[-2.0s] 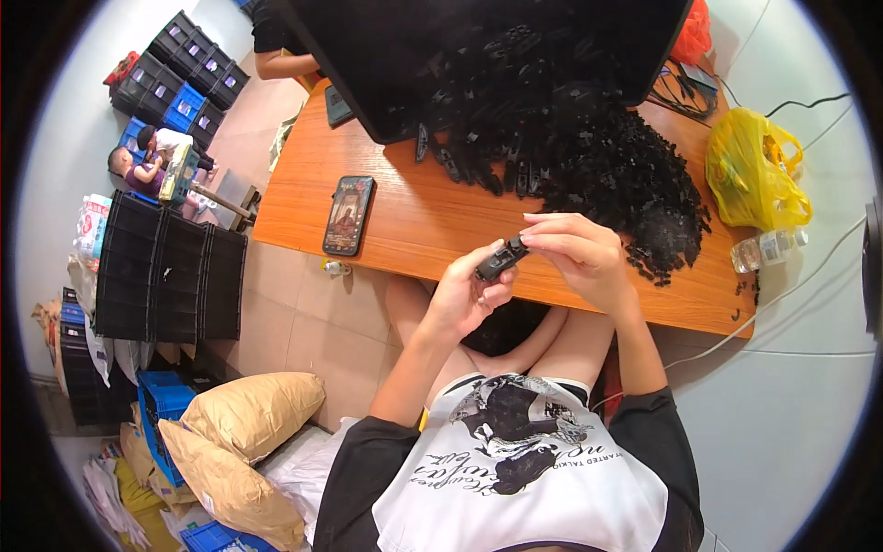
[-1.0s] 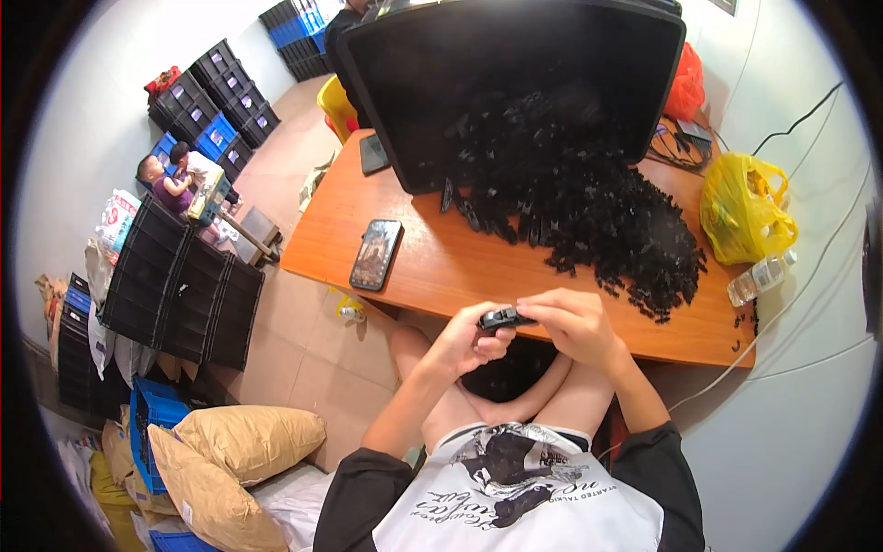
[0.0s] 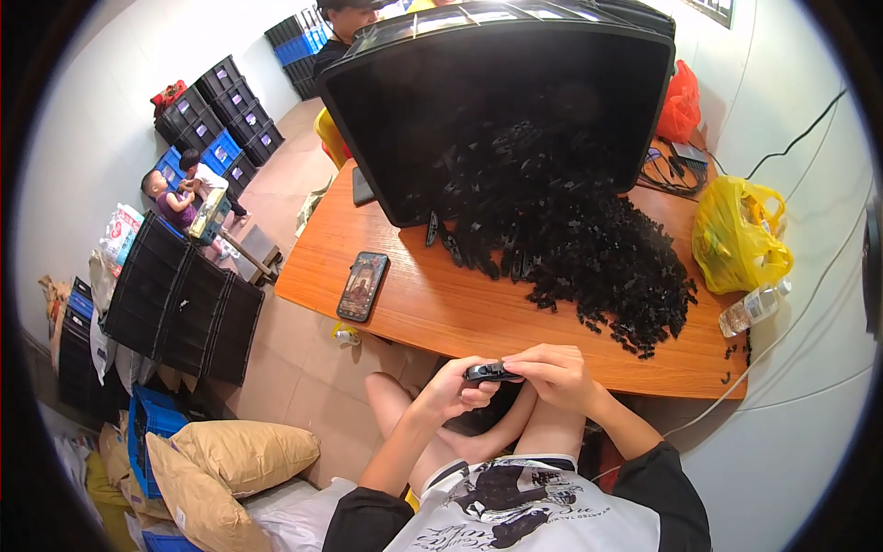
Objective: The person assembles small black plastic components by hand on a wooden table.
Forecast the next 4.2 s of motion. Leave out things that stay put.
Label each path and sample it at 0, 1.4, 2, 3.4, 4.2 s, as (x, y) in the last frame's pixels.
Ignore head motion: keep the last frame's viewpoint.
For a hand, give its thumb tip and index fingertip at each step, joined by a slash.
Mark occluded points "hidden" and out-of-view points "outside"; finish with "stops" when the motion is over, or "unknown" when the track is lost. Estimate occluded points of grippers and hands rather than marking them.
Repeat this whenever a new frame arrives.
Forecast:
large black plastic bin: (494, 113) (495, 109) (517, 115) (524, 142) (524, 142)
oblong black plastic housing: (491, 373) (333, 177) (356, 175) (386, 218) (457, 283)
left hand: (485, 357)/(502, 375) (336, 168)/(348, 174) (357, 165)/(366, 169) (388, 209)/(397, 206) (441, 283)/(454, 266)
right hand: (523, 369)/(510, 366) (649, 111)/(662, 104) (686, 127)/(691, 118) (676, 175)/(677, 163) (471, 292)/(472, 275)

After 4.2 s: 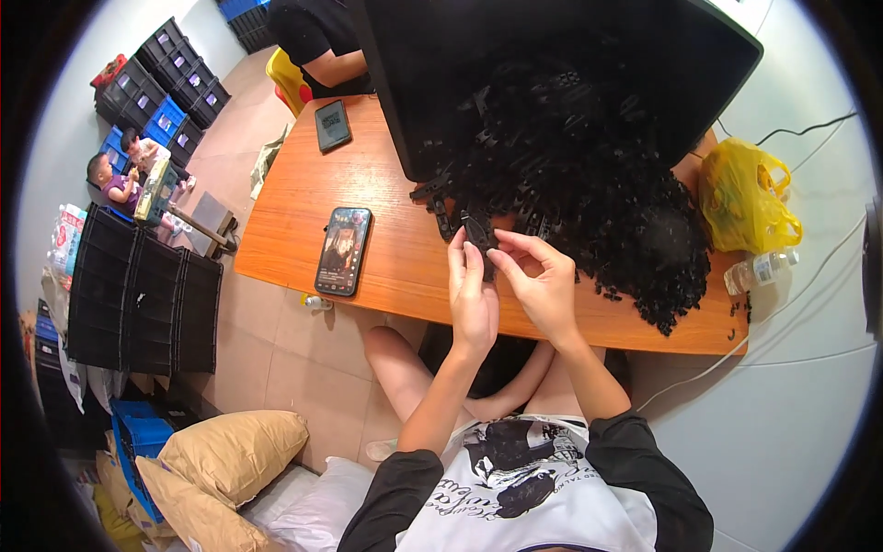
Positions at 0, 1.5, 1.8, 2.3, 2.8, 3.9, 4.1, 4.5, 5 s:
oblong black plastic housing: (479, 244) (526, 296) (533, 299) (542, 360) hidden hidden hidden hidden hidden
small black plastic clip: hidden hidden hidden hidden (525, 378) (538, 377) (542, 374) (543, 374) (526, 370)
left hand: (460, 246)/(470, 223) (508, 289)/(530, 277) (515, 295)/(537, 292) (535, 368)/(540, 354) (457, 399)/(453, 383) (528, 395)/(534, 386) (537, 398)/(543, 389) (515, 410)/(518, 401) (464, 439)/(466, 430)
right hand: (498, 254)/(497, 234) (524, 309)/(537, 246) (534, 307)/(534, 264) (545, 360)/(544, 338) (528, 384)/(526, 369) (539, 385)/(534, 373) (542, 382)/(540, 371) (542, 381)/(540, 369) (529, 376)/(525, 363)

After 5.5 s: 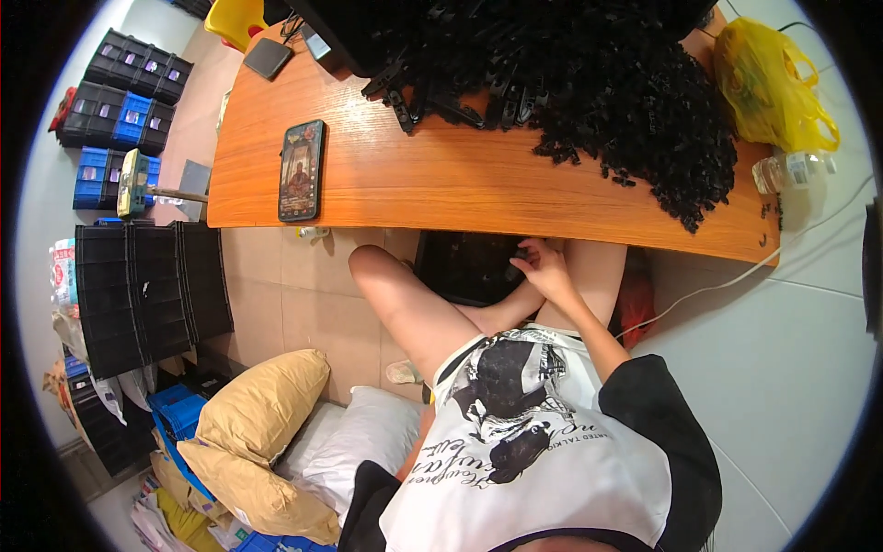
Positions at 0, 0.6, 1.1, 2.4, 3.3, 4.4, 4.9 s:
oblong black plastic housing: hidden hidden hidden (494, 214) (502, 220) (517, 261) (504, 272)
small black plastic clip: (521, 254) hidden hidden (539, 203) (521, 226) hidden hidden
left hand: (441, 405)/(441, 397) (449, 210)/(442, 184) (501, 138)/(479, 105) (484, 219)/(479, 187) (501, 236)/(486, 197) (525, 279)/(516, 240) (515, 288)/(510, 263)
right hand: (513, 262)/(521, 247) (538, 242)/(534, 221) (573, 202)/(582, 177) (550, 220)/(554, 206) (532, 244)/(533, 230) (520, 282)/(536, 245) (515, 293)/(528, 256)

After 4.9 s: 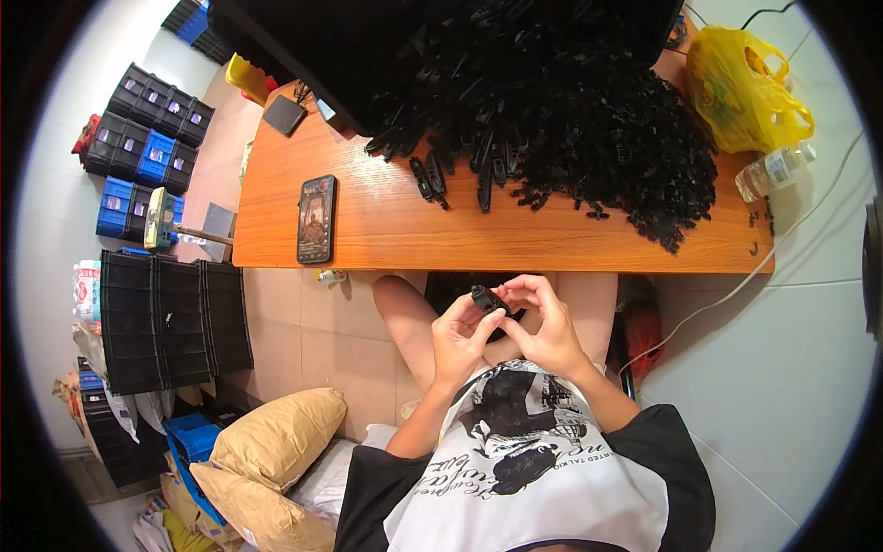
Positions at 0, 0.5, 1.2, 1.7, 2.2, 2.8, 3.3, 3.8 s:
oblong black plastic housing: (490, 302) (470, 320) hidden hidden hidden hidden hidden hidden
oblong black plastic housing: (484, 190) (484, 190) (480, 193) (486, 267) (470, 285) (462, 290) stops
small black plastic clip: hidden hidden (523, 244) (518, 257) (485, 279) (474, 288) hidden hidden
left hand: (500, 316)/(495, 294) (476, 326)/(460, 300) (484, 200)/(472, 195) (476, 282)/(457, 244) (471, 293)/(463, 260) (461, 295)/(444, 256) (461, 301)/(440, 267) (466, 301)/(443, 273)
right hand: (500, 320)/(509, 286) (480, 266)/(477, 254) (532, 252)/(533, 245) (528, 269)/(529, 257) (503, 288)/(501, 277) (491, 304)/(491, 292) (477, 313)/(485, 280) (475, 299)/(479, 276)

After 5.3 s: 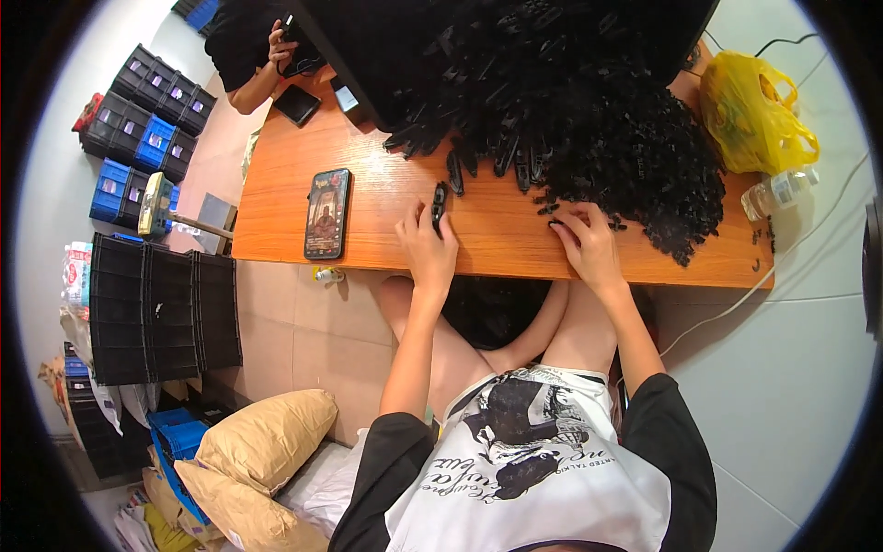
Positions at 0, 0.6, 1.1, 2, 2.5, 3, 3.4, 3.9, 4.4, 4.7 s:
oblong black plastic housing: (439, 206) (502, 271) (507, 292) (513, 297) (507, 302) (503, 332) hidden hidden hidden hidden
small black plastic clip: (555, 222) (506, 284) (507, 299) hidden hidden hidden hidden hidden hidden hidden
oblong black plastic housing: (455, 172) (455, 172) (455, 172) (455, 172) (455, 172) (455, 172) (455, 171) (455, 223) (495, 237) (515, 247)
small black plastic clip: hidden hidden hidden hidden hidden hidden hidden (540, 212) (543, 210) (538, 234)
left hand: (444, 216)/(428, 203) (485, 286)/(486, 263) (488, 304)/(495, 281) (488, 312)/(499, 287) (498, 315)/(495, 293) (486, 339)/(484, 324) (457, 194)/(444, 186) (446, 230)/(438, 212) (484, 250)/(475, 226) (501, 262)/(493, 232)
right hand: (561, 227)/(564, 216) (522, 287)/(518, 274) (522, 306)/(520, 293) (520, 304)/(516, 284) (513, 307)/(506, 283) (507, 338)/(495, 312) (510, 328)/(507, 306) (554, 214)/(558, 208) (555, 223)/(553, 207) (554, 241)/(552, 224)

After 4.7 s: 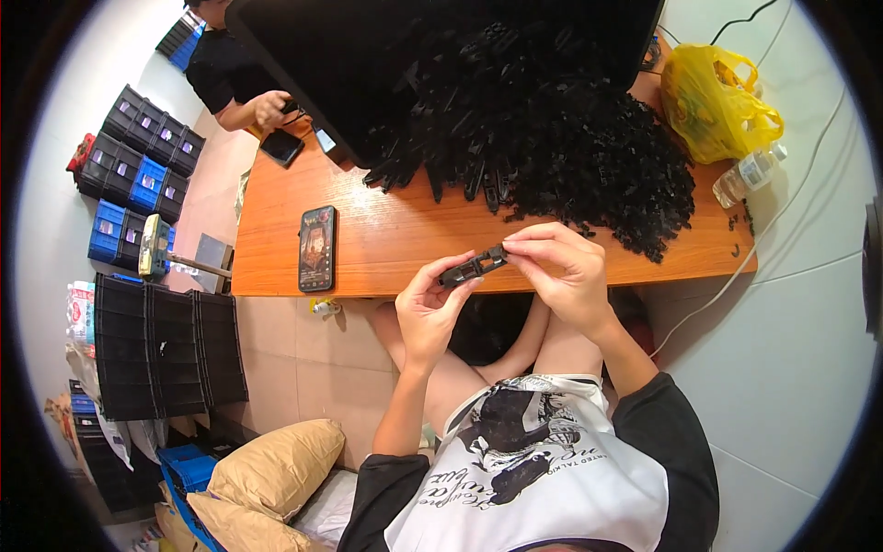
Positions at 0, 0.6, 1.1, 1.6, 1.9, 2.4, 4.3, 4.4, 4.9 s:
oblong black plastic housing: (473, 266) (470, 276) (463, 275) (491, 304) (487, 323) (477, 317) hidden hidden hidden
small black plastic clip: (498, 253) (482, 264) (486, 263) hidden hidden hidden hidden hidden hidden
oblong black plastic housing: hidden hidden hidden hidden hidden hidden (433, 219) (431, 230) (475, 292)
small black plastic clip: hidden hidden hidden hidden hidden hidden (561, 191) (542, 200) (490, 284)
left hand: (471, 281)/(461, 255) (477, 286)/(467, 254) (473, 281)/(473, 248) (499, 315)/(481, 287) (489, 336)/(477, 313) (477, 330)/(455, 304) (442, 219)/(432, 209) (423, 225)/(419, 213) (464, 295)/(459, 264)
right hand: (514, 257)/(509, 242) (511, 268)/(501, 258) (511, 275)/(503, 260) (502, 308)/(501, 288) (500, 336)/(498, 312) (489, 332)/(488, 310) (569, 192)/(566, 181) (551, 211)/(547, 199) (500, 291)/(497, 274)

